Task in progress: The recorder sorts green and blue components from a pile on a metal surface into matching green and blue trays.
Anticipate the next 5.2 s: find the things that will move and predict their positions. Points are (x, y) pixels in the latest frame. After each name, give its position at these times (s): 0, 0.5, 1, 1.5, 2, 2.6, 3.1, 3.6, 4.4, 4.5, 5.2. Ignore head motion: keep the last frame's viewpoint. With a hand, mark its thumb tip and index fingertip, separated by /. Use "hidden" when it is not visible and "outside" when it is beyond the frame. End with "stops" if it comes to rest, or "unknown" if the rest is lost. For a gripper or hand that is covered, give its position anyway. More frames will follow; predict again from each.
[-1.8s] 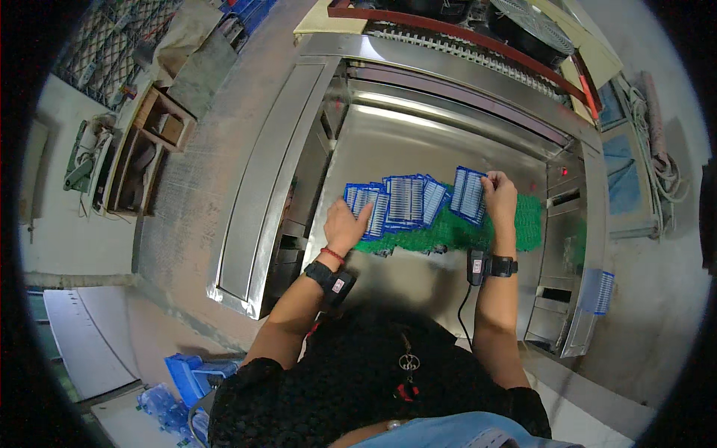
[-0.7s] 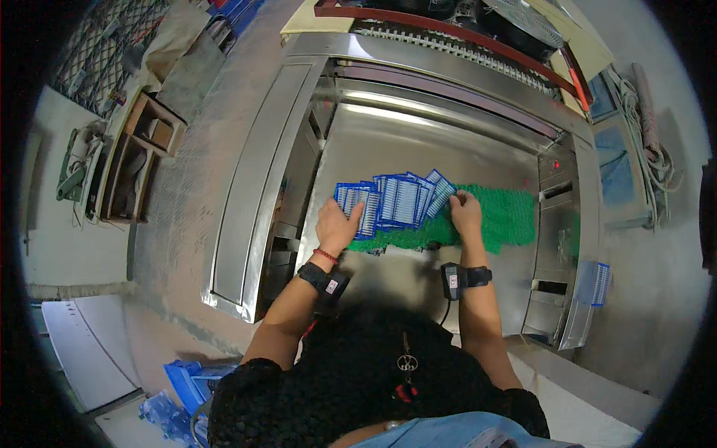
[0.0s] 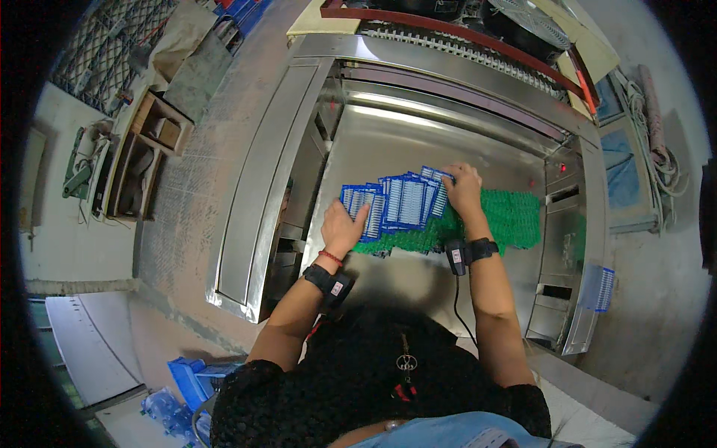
stack of blue circuit boards: (394, 204) (395, 203) (394, 204) (388, 205) (397, 207) (371, 211) (368, 216) (349, 216) (383, 212) stops
left hand: (366, 208)/(339, 203) (367, 207)/(340, 204) (367, 207)/(341, 204) (367, 208)/(341, 204) (368, 209)/(341, 204) (352, 189)/(348, 195) (358, 201)/(344, 195) (339, 201)/(336, 200) (386, 230)/(364, 196) (388, 231)/(367, 198) (397, 230)/(370, 196)
right hand: (443, 180)/(446, 172) (444, 177)/(440, 175) (440, 180)/(434, 179) (426, 184)/(418, 189) (426, 201)/(428, 190) (373, 209)/(380, 200) (383, 220)/(394, 208) (360, 223)/(362, 212) (388, 233)/(401, 201) (390, 237)/(402, 199) (392, 230)/(397, 194)

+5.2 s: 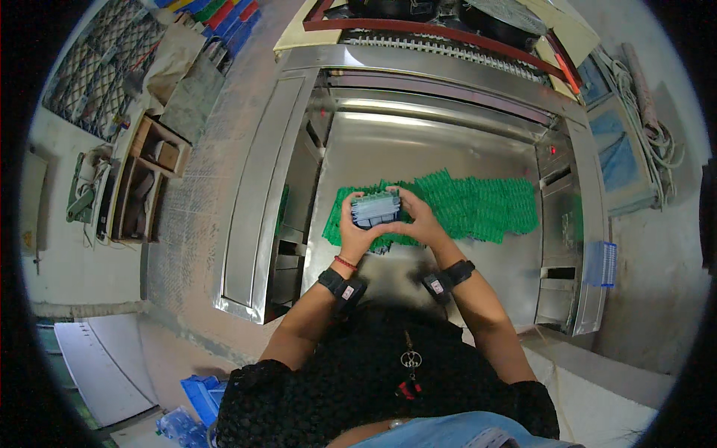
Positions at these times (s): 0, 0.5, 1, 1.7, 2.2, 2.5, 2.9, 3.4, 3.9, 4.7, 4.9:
stack of blue circuit boards: (375, 209) (379, 219) (378, 219) (386, 210) (394, 226) (391, 228) (425, 233) (534, 250) (523, 275) (610, 255) (612, 255)
bunch of green circuit boards: (515, 206) (488, 197) (516, 203) stops
left hand: (392, 225)/(363, 195) (393, 231)/(372, 206) (396, 231)/(372, 204) (402, 221)/(384, 206) (392, 210)/(399, 212) (379, 227)/(387, 223) (413, 227)/(422, 223) (521, 260)/(529, 248) (516, 254)/(517, 259) (333, 197)/(333, 197) (318, 208)/(304, 204)
right hand: (387, 225)/(389, 191) (510, 174)/(508, 170) (375, 246)/(393, 191) (385, 229)/(395, 197) (402, 239)/(401, 231) (405, 240)/(398, 239) (441, 245)/(436, 237) (547, 277)/(550, 256) (543, 307)/(546, 291) (619, 265)/(619, 264) (620, 265)/(619, 259)

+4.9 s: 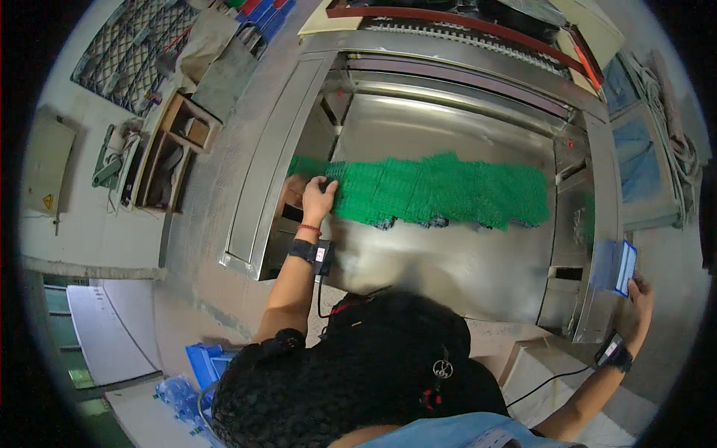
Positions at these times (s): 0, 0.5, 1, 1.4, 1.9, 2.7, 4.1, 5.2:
bunch of green circuit boards: (525, 195) (525, 195) (532, 195) (530, 194) (536, 195) (536, 199) (555, 259) (524, 270)
left hand: (333, 183)/(323, 179) (349, 175)/(332, 172) (349, 172)/(332, 170) (349, 175)/(330, 173) (350, 179)/(338, 172) (342, 179)/(357, 157) (491, 226)/(513, 192) (508, 269)/(517, 239)
right hand: (633, 281)/(634, 275) (597, 311)/(601, 302) (544, 204)/(559, 207) (534, 196)/(550, 204) (538, 197)/(542, 203) (543, 204)/(543, 204) (544, 278)/(556, 275) (489, 277)/(516, 261)

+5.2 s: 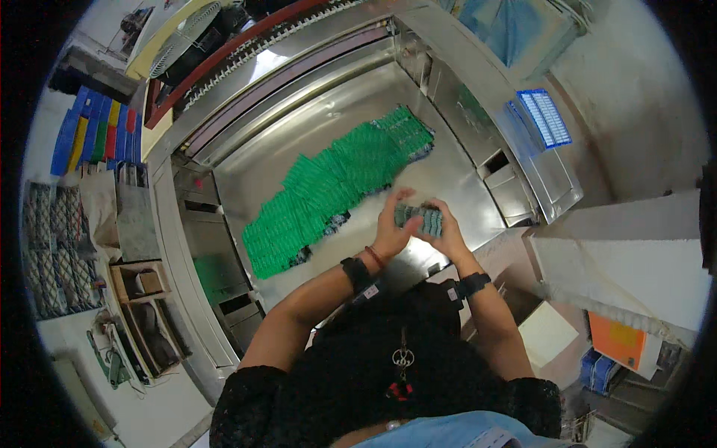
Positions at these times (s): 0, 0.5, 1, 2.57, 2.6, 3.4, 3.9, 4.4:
bunch of green circuit boards: hidden hidden (368, 153) (372, 160) (370, 160) (404, 168) (372, 228) (369, 239)
left hand: (419, 219)/(405, 188) (419, 192)/(403, 163) (356, 195)/(337, 170) (352, 205)/(329, 174) (352, 205)/(328, 174) (360, 207)/(324, 170) (338, 202)/(312, 174) (354, 235)/(350, 209)
right hand: (416, 233)/(429, 200) (433, 233)/(434, 207) (439, 167)/(463, 162) (379, 157)/(401, 151) (378, 154)/(400, 152) (415, 174)/(423, 166) (393, 245)/(391, 215) (380, 254)/(388, 221)

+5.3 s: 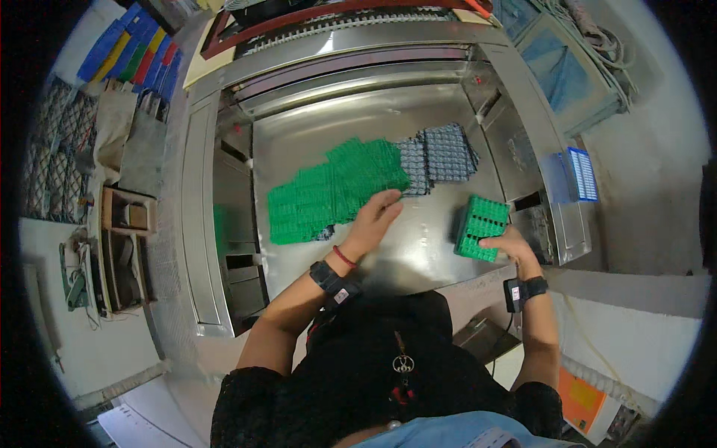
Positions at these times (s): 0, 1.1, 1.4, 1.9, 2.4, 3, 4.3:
bunch of green circuit boards: (370, 170) (367, 173) (366, 171) (365, 169) (402, 178) (391, 226) (394, 234)
left hand: (398, 209)/(398, 197) (360, 210)/(349, 178) unknown
right hand: (480, 243)/(479, 226) (376, 180)/(406, 165) (382, 164)/(393, 171) (373, 173)/(382, 167) (409, 189)/(419, 179) (414, 238)/(416, 209) (385, 259)/(398, 222)

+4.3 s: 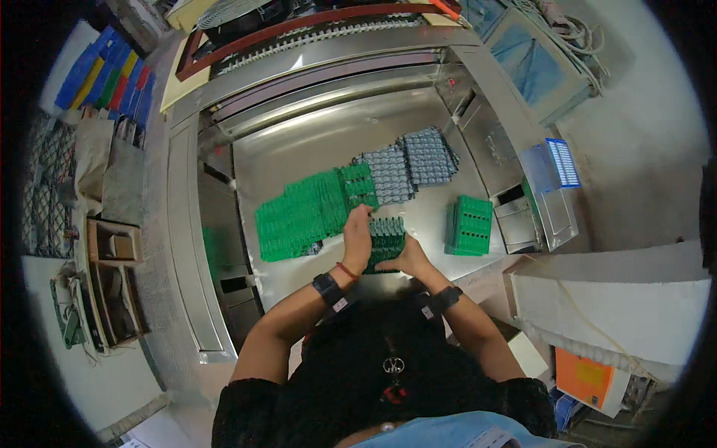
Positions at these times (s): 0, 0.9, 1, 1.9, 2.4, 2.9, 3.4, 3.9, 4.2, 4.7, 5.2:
bunch of green circuit boards: (385, 241) (479, 221) stops
bunch of green circuit boards: hidden (327, 202) (327, 202) (327, 202) (318, 205) (320, 206) (315, 204) (383, 243) (377, 250) (375, 253) (386, 243)
left hand: (365, 209)/(372, 209) (300, 207)/(279, 197) (298, 207)/(274, 197) (303, 214)/(274, 198) (288, 215)/(257, 209) (293, 211)/(260, 208) (287, 211)/(259, 207) (290, 210)/(262, 206) (283, 212)/(252, 203) (371, 262)/(361, 227) (377, 231)/(372, 213)
right hand: (378, 266)/(387, 229) (445, 217)/(446, 217) (429, 218)/(428, 219) (388, 203)/(384, 214) (324, 211)/(355, 186) (330, 197)/(342, 197) (322, 206)/(324, 197) (414, 255)/(413, 227) (402, 261)/(398, 231) (381, 268)/(385, 237) (379, 263)/(391, 232)

